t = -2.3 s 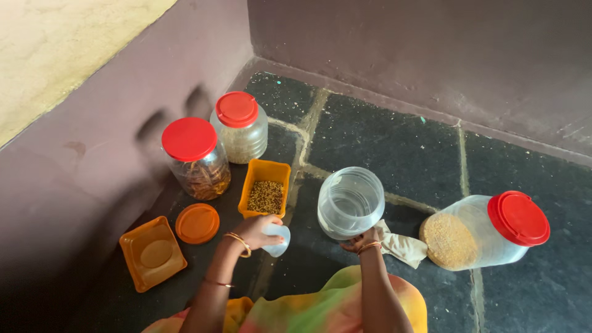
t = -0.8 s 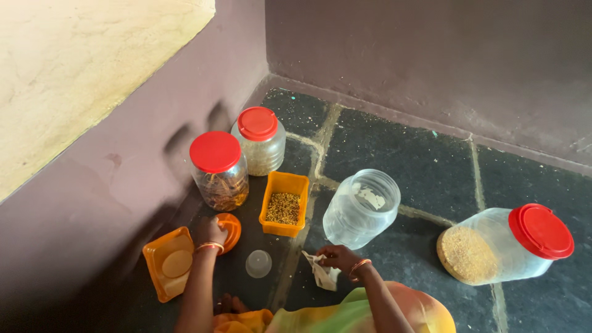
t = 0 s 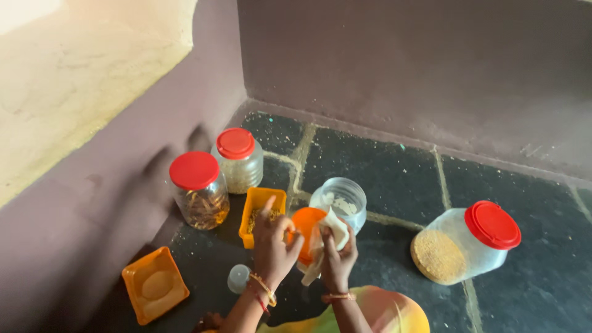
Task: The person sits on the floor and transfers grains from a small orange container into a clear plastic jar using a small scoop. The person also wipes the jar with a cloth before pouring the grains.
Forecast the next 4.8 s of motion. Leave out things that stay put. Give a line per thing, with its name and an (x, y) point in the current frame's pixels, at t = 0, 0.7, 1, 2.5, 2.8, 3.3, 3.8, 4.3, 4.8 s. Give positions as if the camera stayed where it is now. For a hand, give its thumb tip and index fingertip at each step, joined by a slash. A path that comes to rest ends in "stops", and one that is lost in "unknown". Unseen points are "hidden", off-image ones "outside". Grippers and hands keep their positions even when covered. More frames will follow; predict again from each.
round orange lid: (307, 233) (290, 223) (287, 211) (283, 229) (278, 232) (291, 235) (290, 231) (272, 226) (268, 215)
off-white cloth: (327, 238) (359, 232) (294, 224) (326, 226) (295, 216) (316, 228) (315, 228) (314, 228) (280, 241)
left hand: (297, 230)/(287, 219) (291, 227)/(287, 214) (290, 239)/(290, 212) (287, 241)/(283, 233) (287, 239)/(284, 225) (300, 243)/(291, 235) (297, 247)/(290, 239) (283, 242)/(275, 228) (276, 244)/(272, 230)
right hand: (328, 230)/(336, 218) (371, 219)/(367, 209) (295, 236)/(292, 221) (316, 218)/(309, 210) (299, 226)/(288, 214) (316, 212)/(309, 207) (313, 201)/(307, 196) (324, 203)/(318, 196) (278, 252)/(272, 234)

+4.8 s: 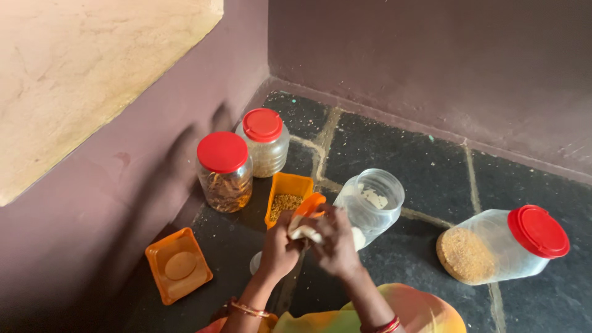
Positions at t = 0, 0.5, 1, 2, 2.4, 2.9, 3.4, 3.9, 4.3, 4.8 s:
round orange lid: (308, 209) (304, 217) (292, 215) (294, 208) (308, 206) (319, 208) (325, 207) (334, 203) (337, 205) (333, 209)
off-white cloth: (310, 233) (340, 228) (327, 228) (298, 240) (311, 238) (319, 243) (332, 223) (342, 242) (345, 247) (299, 234)
left hand: (304, 235)/(301, 221) (299, 228)/(294, 211) (276, 209)/(269, 193) (271, 211)/(273, 209) (286, 213)/(297, 211) (303, 218)/(311, 224) (335, 236)/(331, 223) (323, 231)/(322, 212) (344, 256)/(339, 243) (307, 243)/(295, 232)
right hand: (308, 244)/(303, 226) (344, 201)/(339, 197) (327, 213)/(327, 200) (297, 250)/(290, 232) (310, 235)/(308, 224) (314, 244)/(315, 233) (336, 228)/(336, 213) (349, 217)/(351, 204) (354, 220)/(361, 201) (351, 219)/(357, 198)

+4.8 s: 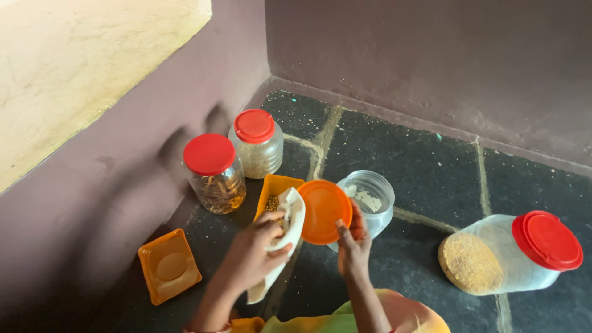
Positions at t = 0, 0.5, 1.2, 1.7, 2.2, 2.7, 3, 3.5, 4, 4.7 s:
round orange lid: (323, 212) (317, 216) (321, 224) (315, 227) (321, 226) (321, 226) (315, 231) (324, 228) stops
off-white cloth: (281, 239) (301, 251) (298, 246) (297, 244) (286, 253) (291, 282) (272, 254) (260, 272) (322, 217) (251, 250)
left hand: (289, 247)/(278, 236) (305, 243)/(312, 221) (325, 251)/(327, 226) (318, 237)/(330, 219) (316, 234)/(312, 212) (334, 249)/(334, 244) (318, 227)/(324, 206) (310, 242)/(306, 242) (328, 237)/(332, 220) (302, 231)/(307, 222)
right hand: (340, 223)/(348, 201) (330, 242)/(328, 223) (351, 226)/(325, 214) (350, 225)/(323, 213) (353, 227)/(329, 210) (354, 227)/(330, 215) (341, 231)/(324, 211) (352, 228)/(331, 210) (350, 230)/(329, 211) (351, 225)/(328, 210)

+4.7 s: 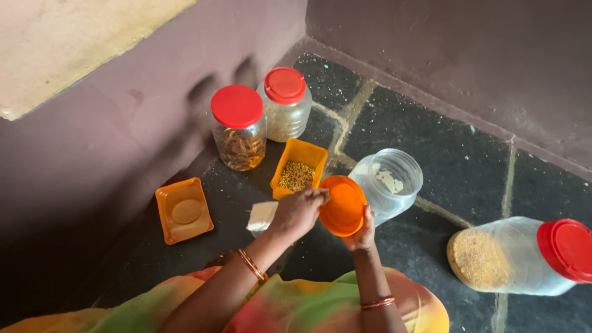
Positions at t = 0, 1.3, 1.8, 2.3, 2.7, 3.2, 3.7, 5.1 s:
round orange lid: (342, 205) (301, 189) (242, 205) stops
off-white cloth: (265, 216) (289, 203) (252, 180) (328, 219) (331, 215) (330, 228) (453, 214) (362, 184)
empty clear plastic jar: (383, 188) (383, 188) (383, 188) (383, 188) (383, 188) (383, 188) (377, 189) (342, 190)
left hand: (319, 206)/(326, 197) (295, 214)/(292, 207) (258, 186)/(255, 169) (326, 202)/(316, 169) (321, 196)/(321, 192) (308, 183)/(307, 176) (395, 215)/(396, 189) (353, 188)/(343, 191)
right hand: (369, 208)/(346, 190) (330, 203)/(306, 197) (376, 199)/(383, 191) (330, 214)/(325, 201) (365, 208)/(352, 221) (376, 223)/(365, 204) (467, 222)/(466, 213) (370, 185)/(366, 176)

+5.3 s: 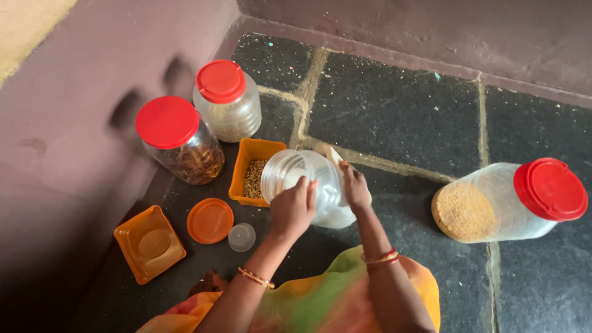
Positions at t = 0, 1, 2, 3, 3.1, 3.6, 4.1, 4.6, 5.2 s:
off-white cloth: (340, 171) (350, 173) (349, 178) (344, 164) (342, 158) (344, 170) (336, 137) (341, 154) (342, 160)
empty clear plastic jar: (308, 188) (306, 171) (311, 179) (301, 171) (304, 166) (317, 160) (308, 153) (309, 159) (303, 160)
left hand: (313, 184)/(306, 189) (319, 152)/(311, 156) (328, 167)/(318, 167) (307, 170)/(301, 171) (309, 157)/(300, 160) (329, 146)/(321, 140) (326, 130)/(314, 130) (326, 146)/(314, 145) (302, 172)/(298, 170)
right hand: (346, 166)/(341, 163) (333, 188)/(337, 171) (339, 175)/(340, 159) (339, 168)/(338, 160) (330, 177)/(330, 163) (354, 156)/(344, 155) (343, 155)/(345, 144) (341, 159)/(332, 158) (346, 164)/(338, 162)

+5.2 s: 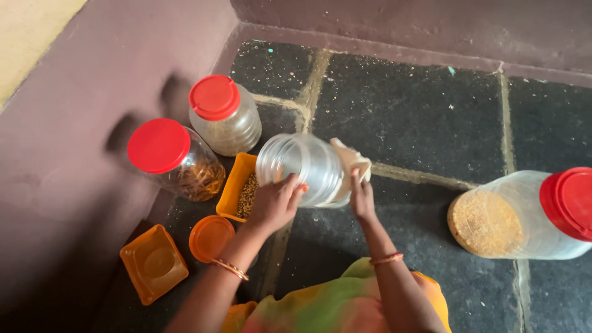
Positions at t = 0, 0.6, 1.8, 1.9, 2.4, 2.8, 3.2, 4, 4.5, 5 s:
off-white cloth: (351, 165) (340, 170) (341, 164) (337, 164) (352, 170) (359, 168) (363, 187) (364, 169) (359, 174) (360, 164)
empty clear plastic jar: (305, 171) (304, 191) (314, 179) (311, 177) (308, 181) (309, 173) (311, 162) (312, 168) (306, 161) (314, 170)
left hand: (304, 186)/(299, 184) (303, 185)/(294, 187) (319, 165)/(312, 162) (312, 158)/(306, 158) (299, 173)/(292, 164) (307, 152)/(296, 147) (314, 123)/(300, 124) (311, 140)/(300, 136) (310, 124)/(299, 125) (319, 146)/(310, 141)
right hand: (355, 169)/(348, 166) (341, 167)/(336, 181) (331, 190)/(329, 168) (325, 193)/(327, 169) (360, 164)/(355, 173) (364, 168)/(355, 172) (364, 186)/(361, 186) (368, 170)/(360, 170) (352, 188)/(354, 181) (363, 174)/(354, 175)

